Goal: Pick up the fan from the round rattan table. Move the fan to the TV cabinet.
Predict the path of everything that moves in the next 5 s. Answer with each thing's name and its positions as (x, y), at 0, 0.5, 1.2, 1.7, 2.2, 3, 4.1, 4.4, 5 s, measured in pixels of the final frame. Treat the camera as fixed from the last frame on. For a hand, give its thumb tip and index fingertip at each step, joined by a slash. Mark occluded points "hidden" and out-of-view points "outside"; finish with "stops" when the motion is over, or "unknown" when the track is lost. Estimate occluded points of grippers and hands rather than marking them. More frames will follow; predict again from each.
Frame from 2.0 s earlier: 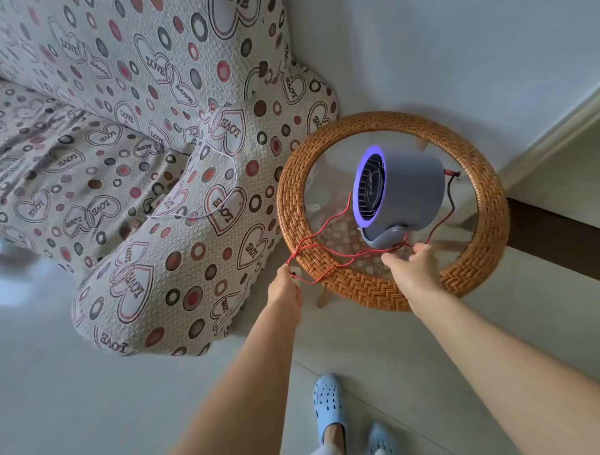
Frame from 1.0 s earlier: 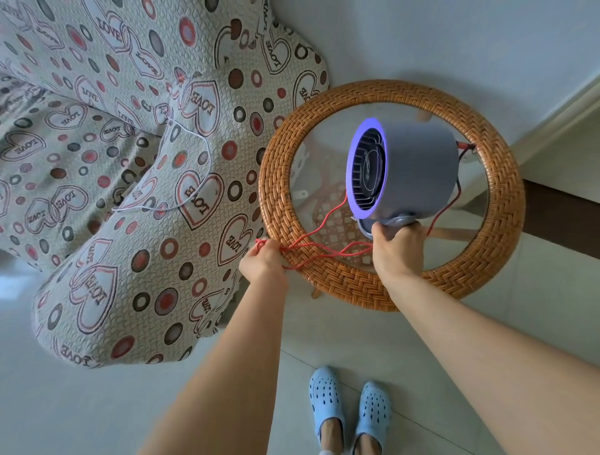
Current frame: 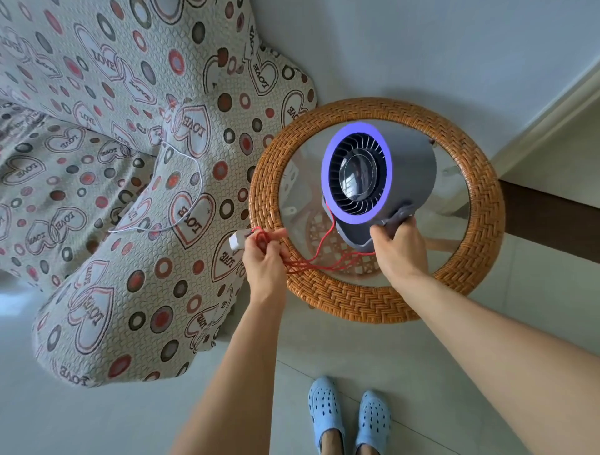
purple and gray desk fan: (375, 180) (374, 173) (372, 178) (375, 137) (399, 6) hidden hidden hidden hidden
red cable with white plug: (300, 263) (331, 268) (347, 268) (361, 259) (365, 224) hidden hidden hidden hidden
left hand: (271, 246)/(276, 235) (310, 220)/(319, 225) (332, 224)/(328, 235) (338, 212)/(333, 215) (324, 149)/(311, 159) unknown
right hand: (375, 224)/(391, 219) (392, 212)/(398, 216) (400, 206)/(400, 214) (414, 177)/(410, 190) (438, 138)/(424, 136) unknown

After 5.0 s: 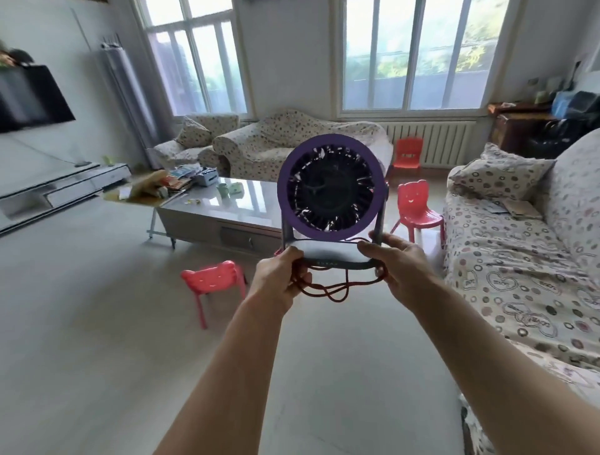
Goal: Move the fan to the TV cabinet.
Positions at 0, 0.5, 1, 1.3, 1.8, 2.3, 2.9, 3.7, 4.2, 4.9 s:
purple and gray desk fan: (332, 195) (202, 202) (134, 181) (91, 176) outside outside outside outside outside outside
red cable with white plug: (330, 288) (217, 276) (155, 238) (121, 227) (29, 234) outside outside outside outside outside
left hand: (305, 256)/(302, 259) (190, 257)/(188, 258) (128, 228)/(128, 226) (92, 220)/(95, 218) outside outside outside outside outside outside
right hand: (356, 246)/(364, 235) (230, 240)/(231, 233) (166, 210)/(164, 202) (128, 199)/(127, 191) (33, 202)/(36, 200) outside outside outside outside outside

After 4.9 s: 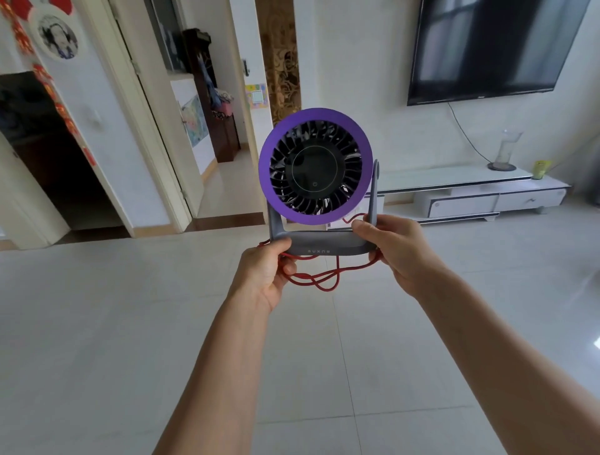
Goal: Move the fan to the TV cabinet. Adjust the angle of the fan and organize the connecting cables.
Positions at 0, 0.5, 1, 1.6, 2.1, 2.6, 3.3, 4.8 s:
purple and gray desk fan: (316, 174) (315, 126) (334, 112) (340, 106) (336, 101) (340, 106) (341, 125) (343, 172)
red cable with white plug: (321, 276) (317, 196) (336, 165) (341, 148) (337, 135) (342, 136) (344, 149) (346, 193)
left hand: (290, 242)/(293, 244) (297, 165)/(300, 167) (322, 142)/(323, 144) (332, 128)/(332, 131) (329, 119)/(330, 119) (335, 122)/(335, 122) (338, 137)/(337, 137) (341, 181)/(340, 179)
right hand: (352, 220)/(351, 229) (335, 152)/(335, 158) (350, 131)/(350, 136) (353, 122)/(353, 124) (347, 114)/(347, 115) (351, 117)/(350, 116) (351, 133)/(350, 133) (351, 176)/(349, 176)

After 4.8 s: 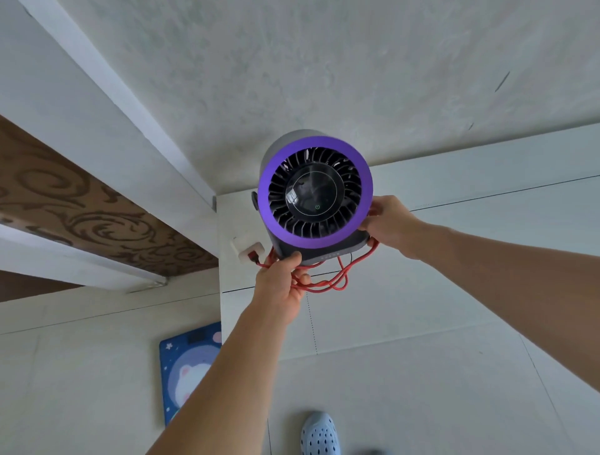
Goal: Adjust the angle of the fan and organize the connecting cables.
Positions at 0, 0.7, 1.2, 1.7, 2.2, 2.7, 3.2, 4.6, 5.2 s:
purple and gray desk fan: (314, 195) (324, 213) (327, 220) (333, 228) (335, 232) (336, 233) (338, 233) (347, 239) (344, 244)
red cable with white plug: (330, 281) (338, 302) (357, 317) stops
left hand: (305, 262)/(298, 253) (311, 281)/(309, 286) (318, 293)/(294, 254) (321, 294)/(308, 269) (333, 297)/(317, 279) (354, 297)/(328, 280) (350, 301)/(330, 288) (354, 317)/(304, 228) (341, 320)/(301, 230)
right hand: (358, 220)/(347, 221) (366, 237)/(354, 236) (371, 243)/(355, 242) (379, 243)/(372, 250) (384, 249)/(376, 245) (382, 268)/(378, 255) (366, 298)/(363, 283) (331, 314)/(323, 309) (324, 322)/(316, 307)

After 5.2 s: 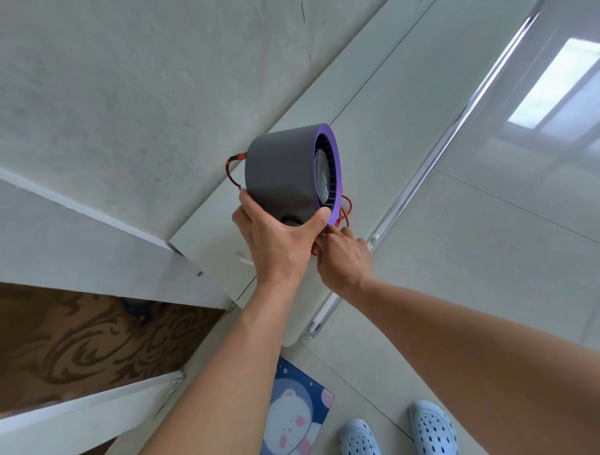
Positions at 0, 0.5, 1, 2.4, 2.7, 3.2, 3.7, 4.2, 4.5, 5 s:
red cable with white plug: (345, 213) (345, 213) (345, 213) (302, 254) (304, 252) (319, 250) (341, 231) (354, 221) (361, 216) (362, 213)
left hand: (330, 213)/(254, 183) (328, 211)/(258, 185) (320, 206)/(271, 191) (285, 253)/(280, 239) (267, 271)/(271, 236) (286, 281)/(275, 255) (338, 263)/(332, 265) (363, 239)/(363, 232) (370, 229)/(385, 231) (386, 225)/(371, 226)
right hand: (326, 244)/(312, 243) (329, 250)/(311, 235) (327, 248)/(312, 232) (334, 256)/(314, 230) (339, 259)/(324, 236) (356, 259)/(334, 240) (352, 244)/(347, 248) (370, 230)/(369, 233) (381, 227)/(386, 234) (393, 230)/(390, 242)

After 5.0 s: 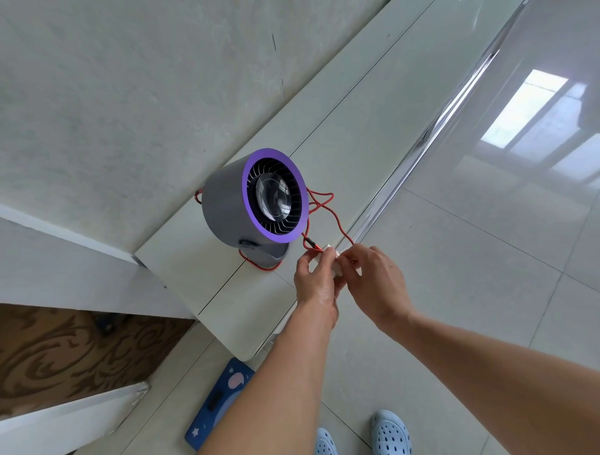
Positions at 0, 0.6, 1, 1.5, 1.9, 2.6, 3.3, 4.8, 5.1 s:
red cable with white plug: (319, 235) (318, 232) (320, 230) (326, 227) (332, 216) (325, 246) (325, 233) (348, 151) (318, 127)
left hand: (337, 248)/(326, 248) (328, 261)/(327, 248) (325, 266)/(330, 254) (322, 261)/(322, 258) (312, 258)/(316, 252) (323, 267)/(333, 260) (318, 238)/(332, 236) (283, 109)/(324, 113) (237, 71)/(265, 85)
right hand: (342, 255)/(339, 265) (334, 255)/(330, 265) (319, 248)/(322, 259) (331, 242)/(338, 258) (357, 209)/(355, 227) (352, 247)/(351, 235) (352, 238)/(334, 248) (344, 129)/(364, 117) (300, 100)/(321, 89)

